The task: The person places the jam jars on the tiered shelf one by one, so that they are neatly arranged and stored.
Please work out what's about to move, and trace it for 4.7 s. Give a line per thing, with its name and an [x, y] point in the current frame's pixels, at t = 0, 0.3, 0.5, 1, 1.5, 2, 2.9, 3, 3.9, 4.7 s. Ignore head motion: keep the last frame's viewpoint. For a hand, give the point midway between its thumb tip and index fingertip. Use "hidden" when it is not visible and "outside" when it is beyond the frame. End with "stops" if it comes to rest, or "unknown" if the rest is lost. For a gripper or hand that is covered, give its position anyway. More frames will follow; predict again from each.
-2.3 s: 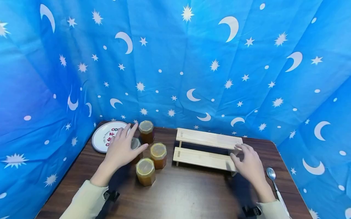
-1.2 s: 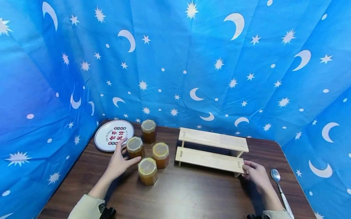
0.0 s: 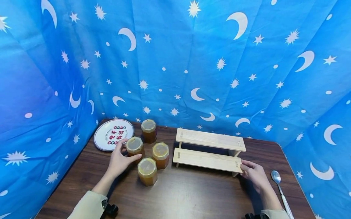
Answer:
amber jam jar with red label: [135, 149] [136, 145] [137, 141] [149, 128] [174, 121] [204, 127] [234, 132] stops
left hand: [137, 146] [138, 141] [139, 137] [151, 124] [177, 117] [207, 123] [238, 127] stops

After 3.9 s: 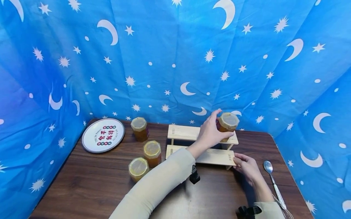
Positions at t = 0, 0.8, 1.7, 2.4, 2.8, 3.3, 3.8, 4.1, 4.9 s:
left hand: [230, 121] [230, 123] [217, 130] [164, 151] [143, 160] [141, 170] [141, 170] stops

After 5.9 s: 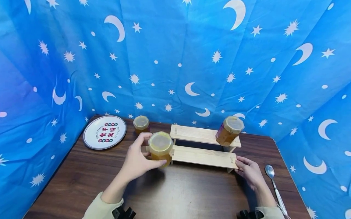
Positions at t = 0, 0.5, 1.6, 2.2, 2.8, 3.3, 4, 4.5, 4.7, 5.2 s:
yellow jam jar with white label: [161, 148] [180, 130] [196, 124] stops
left hand: [163, 148] [182, 130] [198, 123] [192, 126] [176, 131] [160, 143] [155, 151] [156, 150] stops

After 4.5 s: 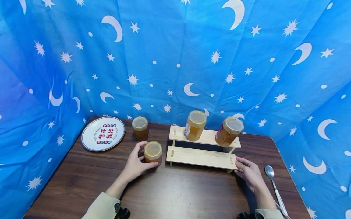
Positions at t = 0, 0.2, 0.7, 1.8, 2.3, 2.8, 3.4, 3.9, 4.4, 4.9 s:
orange jam jar: [154, 154] [153, 154] [155, 156] [201, 155] [218, 156] [225, 155] stops
left hand: [155, 152] [156, 152] [157, 153] [205, 153] [222, 154] [227, 152] [228, 152] [225, 153] [209, 147] [172, 129]

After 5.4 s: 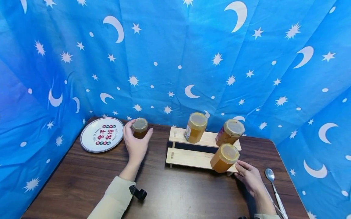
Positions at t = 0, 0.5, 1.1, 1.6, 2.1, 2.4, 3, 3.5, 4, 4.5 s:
dark brown jam jar: [140, 128] [140, 128] [140, 129] [140, 131] [146, 135] [152, 138] [177, 151] [188, 152] [192, 152] [192, 151]
left hand: [146, 124] [143, 127] [143, 128] [143, 130] [149, 133] [155, 136] [181, 150] [193, 152] stops

